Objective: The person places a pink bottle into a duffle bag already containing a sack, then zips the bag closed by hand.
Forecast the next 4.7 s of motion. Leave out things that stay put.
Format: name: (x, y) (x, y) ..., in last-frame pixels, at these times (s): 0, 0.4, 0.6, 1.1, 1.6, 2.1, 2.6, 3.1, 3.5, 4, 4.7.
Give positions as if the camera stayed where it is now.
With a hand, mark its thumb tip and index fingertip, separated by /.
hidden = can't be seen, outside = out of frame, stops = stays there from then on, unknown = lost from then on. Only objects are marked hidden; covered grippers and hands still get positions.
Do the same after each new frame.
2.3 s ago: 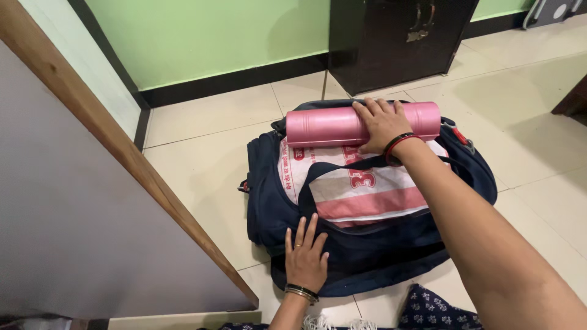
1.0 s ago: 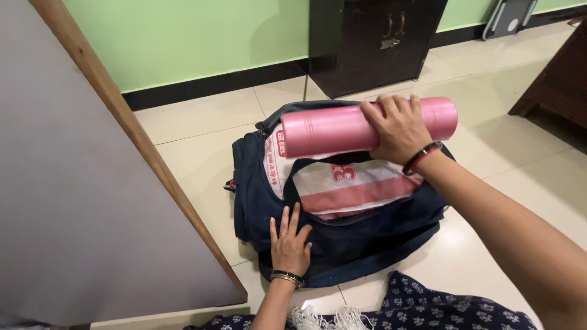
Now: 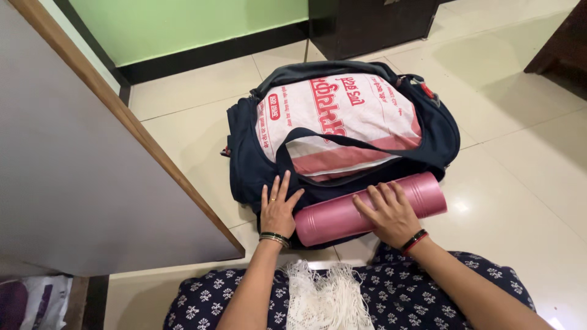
pink bottle: (371, 209) (368, 211) (365, 221) (351, 218) (338, 217) (341, 226) (342, 228) (342, 230) (341, 228) (338, 227) (332, 219)
left hand: (289, 210)/(302, 191) (287, 210)/(298, 189) (286, 210)/(293, 182) (314, 227)/(314, 222) (314, 248)/(316, 208) (311, 242)/(323, 209) (310, 245)/(323, 213) (312, 245)/(325, 213) (316, 250)/(325, 210) (311, 245)/(322, 212) (311, 243)/(314, 205)
right hand: (372, 218)/(356, 195) (371, 223)/(355, 195) (366, 231)/(350, 203) (345, 228)/(332, 209) (351, 237)/(332, 208) (417, 180)/(394, 173) (391, 101)/(377, 106) (356, 133)/(362, 154) (381, 218)/(369, 207) (423, 202)/(408, 194) (393, 226)/(393, 213)

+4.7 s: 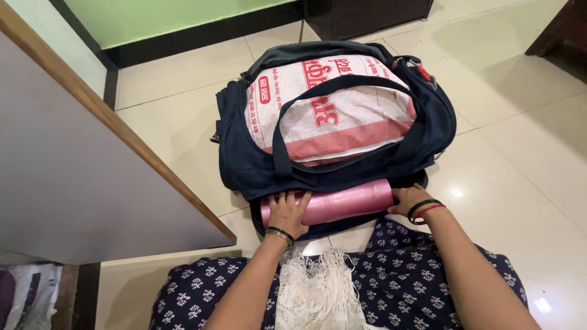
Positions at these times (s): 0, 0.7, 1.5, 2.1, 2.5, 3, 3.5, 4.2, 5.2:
pink bottle: (327, 204) (326, 211) (328, 209) (329, 209) (331, 209) (328, 207) (327, 207) (321, 193) (321, 193)
left hand: (306, 229)/(309, 190) (267, 201)/(266, 199) (281, 205)/(273, 211) (282, 210)/(275, 212) (287, 226)/(280, 212) (273, 215)/(266, 201) (281, 217)/(263, 208) (316, 241)/(313, 235) (308, 230)/(314, 225)
right hand: (389, 210)/(390, 197) (377, 207)/(391, 191) (376, 211)/(395, 193) (383, 212)/(390, 191) (379, 214)/(393, 177) (379, 218)/(389, 182) (382, 210)/(402, 174) (362, 232)/(348, 221) (379, 221)/(377, 215)

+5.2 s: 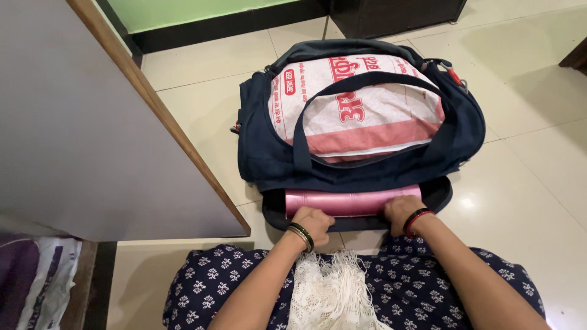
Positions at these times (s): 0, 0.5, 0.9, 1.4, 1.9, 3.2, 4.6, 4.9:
pink bottle: (353, 202) (353, 202) (353, 202) (353, 202) (353, 202) (352, 210) (354, 215) (355, 216)
left hand: (323, 232)/(329, 227) (312, 214)/(316, 206) (317, 202)/(315, 198) (319, 200)/(314, 191) (321, 207)/(318, 199) (294, 193)/(297, 201) (288, 193)/(290, 200) (293, 194)/(285, 207)
right hand: (397, 228)/(395, 222) (384, 221)/(377, 206) (384, 208)/(378, 195) (381, 198)/(381, 188) (383, 205)/(379, 196) (394, 194)/(396, 200) (401, 199)/(399, 201) (395, 206)/(393, 205)

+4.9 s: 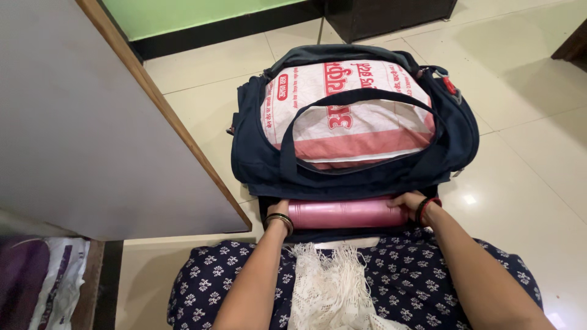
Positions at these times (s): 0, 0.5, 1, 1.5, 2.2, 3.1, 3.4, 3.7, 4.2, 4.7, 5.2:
left hand: (288, 194)/(282, 207) (312, 212)/(279, 201) (313, 224)/(291, 203) (317, 223)/(279, 202) (316, 224)/(283, 202) (315, 227)/(278, 204) (313, 228)/(278, 204) (316, 229)/(286, 206) stops
right hand: (388, 203)/(387, 202) (377, 214)/(393, 199) (389, 215)/(400, 194) (385, 217)/(402, 198) (386, 217)/(402, 203) (391, 216)/(406, 201) (393, 216)/(407, 201) (386, 216)/(404, 202) (384, 218)/(401, 202) (383, 221)/(404, 201) (390, 219)/(408, 201)

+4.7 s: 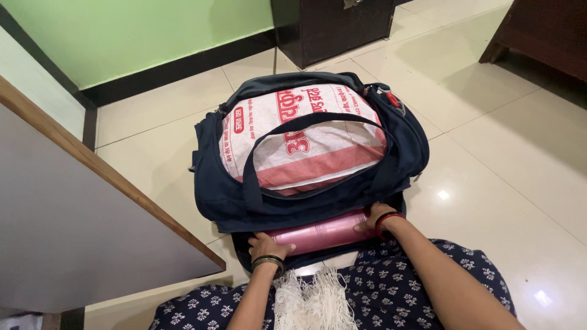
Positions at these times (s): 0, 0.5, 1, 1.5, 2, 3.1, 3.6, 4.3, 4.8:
left hand: (294, 248)/(255, 233) (293, 247)/(255, 234) (292, 245)/(254, 231) (293, 247)/(252, 232) (293, 245)/(263, 231) (307, 256)/(306, 256) (302, 259)/(302, 261) stops
right hand: (357, 230)/(374, 208) (363, 228)/(377, 207) (364, 226)/(376, 207) (367, 220)/(380, 202) (363, 224)/(377, 199) (355, 258)/(344, 244) (355, 258)/(361, 242) (368, 258)/(370, 250) (357, 257)/(358, 242)

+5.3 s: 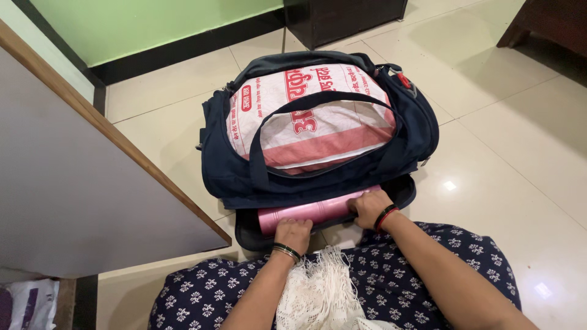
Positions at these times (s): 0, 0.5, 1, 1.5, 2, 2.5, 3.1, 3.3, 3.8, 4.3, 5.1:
left hand: (306, 228)/(307, 230) (306, 218)/(304, 216) (306, 217)/(303, 216) (305, 218)/(305, 208) (314, 222)/(300, 195) (314, 223)/(307, 192) (315, 223)/(295, 194) (314, 223)/(295, 195) (309, 217)/(305, 201) (304, 214)/(306, 212) (308, 223)/(298, 199)
right hand: (357, 218)/(355, 211) (353, 207)/(344, 198) (353, 211)/(336, 183) (351, 211)/(339, 186) (351, 209)/(343, 184) (348, 211)/(345, 181) (347, 209)/(345, 176) (348, 209)/(342, 180) (343, 207)/(337, 196) (338, 208)/(333, 202) (339, 207)/(335, 200)

